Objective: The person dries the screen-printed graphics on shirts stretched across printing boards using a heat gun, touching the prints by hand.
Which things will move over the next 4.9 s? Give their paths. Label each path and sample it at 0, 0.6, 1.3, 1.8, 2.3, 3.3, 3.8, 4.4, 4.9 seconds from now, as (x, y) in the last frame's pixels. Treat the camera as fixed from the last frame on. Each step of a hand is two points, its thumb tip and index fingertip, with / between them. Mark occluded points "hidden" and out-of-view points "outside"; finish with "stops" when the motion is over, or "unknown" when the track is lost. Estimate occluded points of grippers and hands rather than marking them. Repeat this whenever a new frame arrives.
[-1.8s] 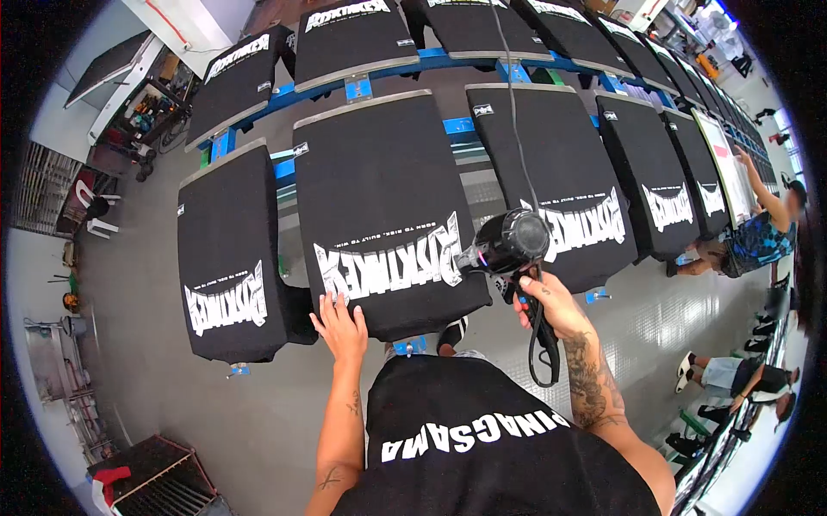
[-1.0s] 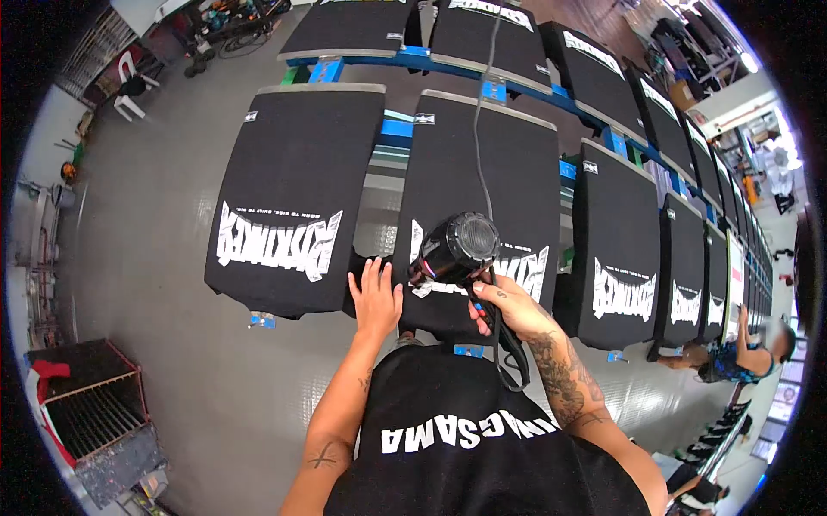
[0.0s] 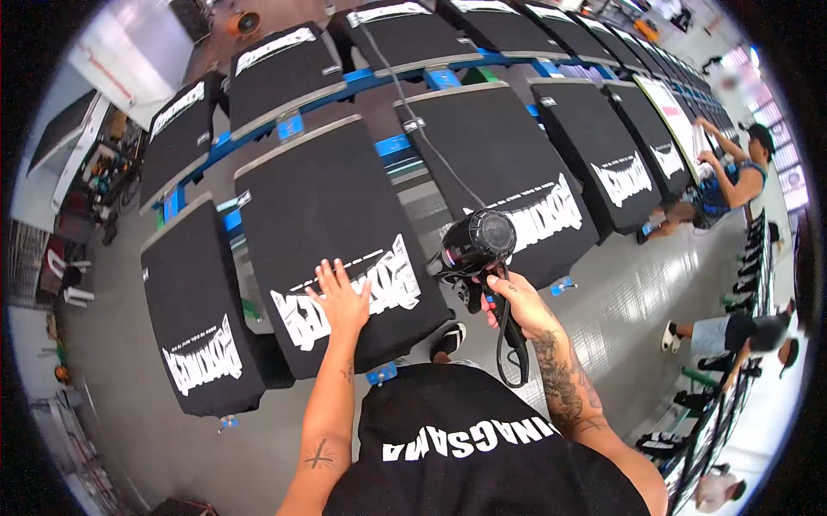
black corded heat gun (hair dryer style): (478, 245) (599, 227) (584, 145) (563, 199) (633, 179) (527, 172) (582, 195) (635, 176) (577, 150)
left hand: (367, 283)/(335, 261) (409, 264)/(379, 243) (406, 255)/(373, 237) (410, 257)/(378, 246) (451, 294)/(424, 294) (335, 293)/(306, 302) (418, 287)/(390, 291) (497, 273)/(478, 268) (492, 256)/(472, 242)
right hand: (491, 276)/(483, 284) (606, 250)/(592, 255) (592, 165)/(585, 175) (587, 216)/(576, 224) (644, 198)/(633, 202) (553, 196)/(547, 199) (604, 220)/(592, 223) (646, 193)/(635, 199) (592, 166)/(589, 180)

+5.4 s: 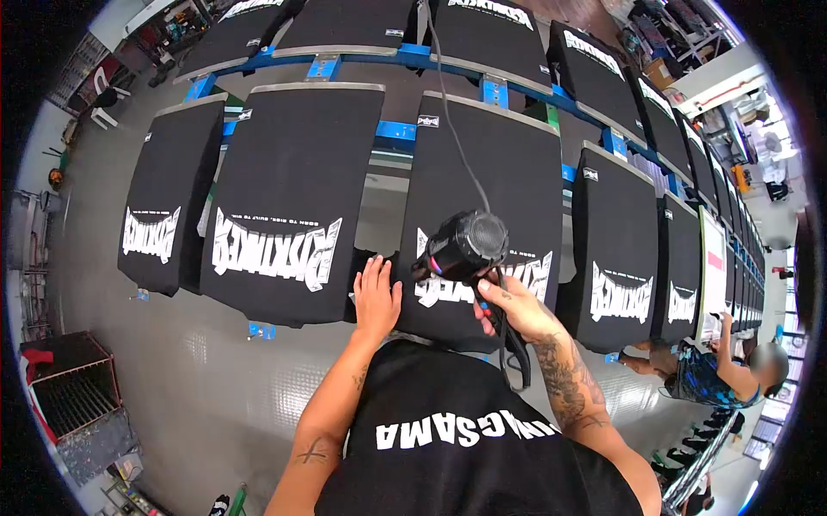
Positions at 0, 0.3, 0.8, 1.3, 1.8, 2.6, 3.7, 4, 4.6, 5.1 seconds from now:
black corded heat gun (hair dryer style): (465, 248) (521, 287) (614, 311) (599, 251) (476, 224) (618, 287) (470, 276) (527, 285) (613, 307) (509, 274)
left hand: (400, 285)/(387, 263) (416, 289)/(394, 264) stops
right hand: (481, 279)/(470, 285) (528, 322)/(516, 323) (612, 336)/(598, 336) (601, 275)/(583, 281) (489, 255)/(480, 264) (619, 310)/(600, 309) (485, 309)/(474, 311) (537, 316)/(523, 320) (615, 333)/(600, 335) (527, 304)/(514, 309)

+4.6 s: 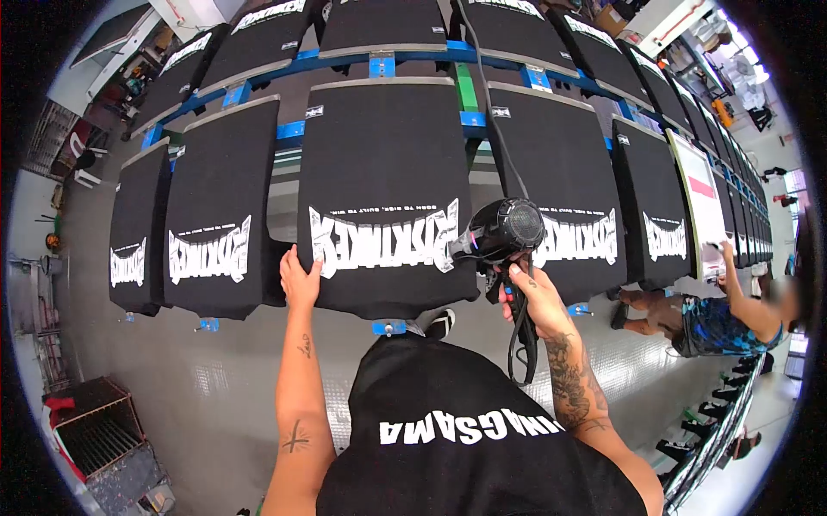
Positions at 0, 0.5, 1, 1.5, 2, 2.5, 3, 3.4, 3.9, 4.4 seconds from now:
black corded heat gun (hair dryer style): (504, 233) (336, 218) (339, 164) (529, 200) (646, 270) (663, 251) (649, 192) (618, 215) (682, 244) (689, 229)
left hand: (318, 262)/(293, 246) (302, 264)/(284, 253) (333, 245)/(309, 224) (373, 231)/(346, 205) (432, 232)/(408, 205) (460, 228)/(435, 198) (464, 223)/(434, 197) (467, 232)/(439, 212) (509, 286)/(486, 276) (448, 262)/(417, 253)
right hand: (511, 264)/(500, 272) (352, 242)/(356, 254) (352, 186)/(358, 202) (535, 228)/(520, 237) (639, 295)/(627, 294) (655, 276)/(648, 277) (642, 219)/(637, 222) (631, 247)/(620, 247) (683, 269)/(678, 272) (685, 248)/(679, 252)

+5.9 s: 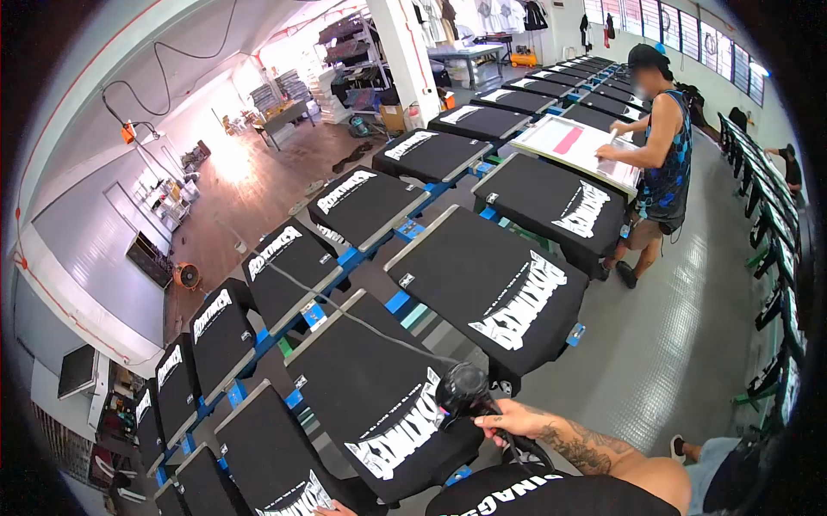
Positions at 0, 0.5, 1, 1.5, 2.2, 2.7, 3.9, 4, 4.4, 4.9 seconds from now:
black corded heat gun (hair dryer style): (463, 392) (490, 355) (358, 434) (365, 450) (487, 412) (482, 418) (383, 445) (390, 444) (454, 425) (503, 411)
left hand: (337, 501)/(316, 508) (339, 494)/(321, 497) (309, 482)/(286, 482) (342, 475)/(317, 454) (509, 432)/(468, 391) (506, 434)/(468, 395) (386, 467)/(346, 430) (394, 466)/(354, 429) (472, 444)/(430, 406) (525, 424)/(491, 388)
right hand: (474, 422)/(483, 427) (495, 385)/(500, 390) (371, 460)/(386, 460) (386, 476)/(403, 471) (511, 440)/(496, 389) (497, 439)/(503, 413) (431, 429)/(416, 406) (437, 428)/(420, 407) (485, 405)/(468, 382) (526, 390)/(505, 371)

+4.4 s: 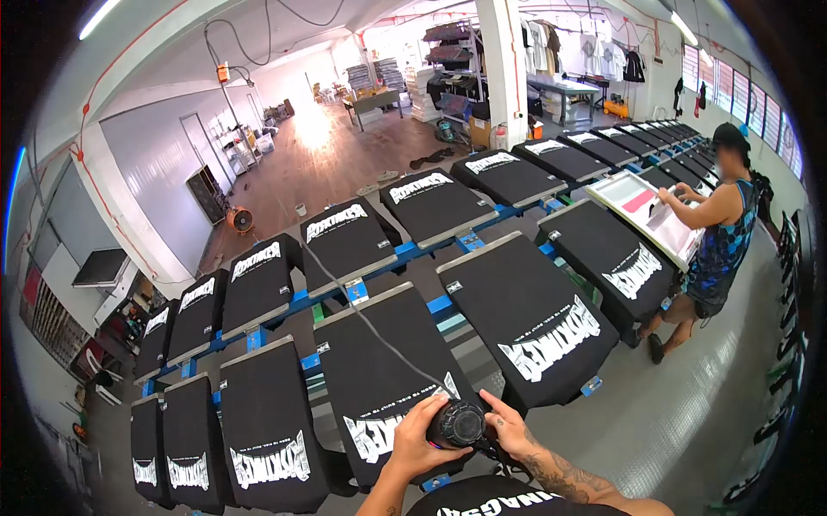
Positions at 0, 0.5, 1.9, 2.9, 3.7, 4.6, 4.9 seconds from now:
black corded heat gun (hair dryer style): (457, 426) (505, 428) (354, 422) (517, 423) (472, 394) (396, 424) (456, 418)
left hand: (468, 447)/(446, 399) (522, 445)/(504, 399) (345, 445)/(328, 399) outside (323, 472)/(355, 467) (367, 496)/(384, 513) (426, 501)/(430, 507)
right hand: (491, 419)/(483, 393) (531, 417)/(519, 395) (368, 449)/(377, 419) (526, 444)/(526, 428) (474, 421)/(480, 397) (403, 449)/(410, 417) (462, 442)/(466, 411)

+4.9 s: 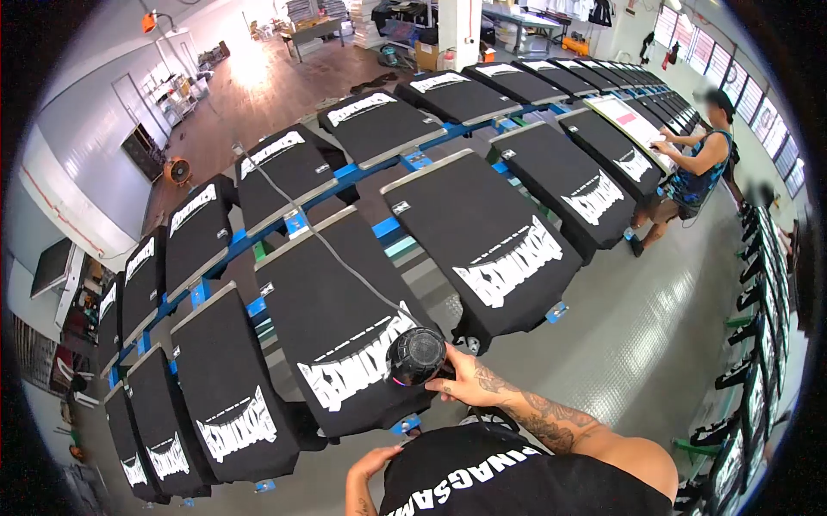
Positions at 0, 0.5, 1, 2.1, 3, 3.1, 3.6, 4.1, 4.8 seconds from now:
black corded heat gun (hair dryer style): (417, 357) (485, 316) (349, 364) (422, 301) (591, 226) (585, 219) (510, 208) (561, 213) (565, 183)
left hand: (398, 447)/(404, 451) (367, 452)/(358, 453) (324, 412)/(305, 405) (354, 359)/(327, 346) (412, 323)/(380, 312) (412, 323)/(380, 312) (415, 314)/(382, 307) (440, 330)/(413, 330) (414, 353)/(387, 359)
right hand: (429, 386)/(428, 348) (494, 341)/(493, 316) (370, 386)/(366, 362) (431, 324)/(433, 305) (594, 244)/(596, 232) (589, 237)/(591, 227) (522, 226)/(520, 213) (574, 227)/(566, 211) (576, 190)/(572, 182)

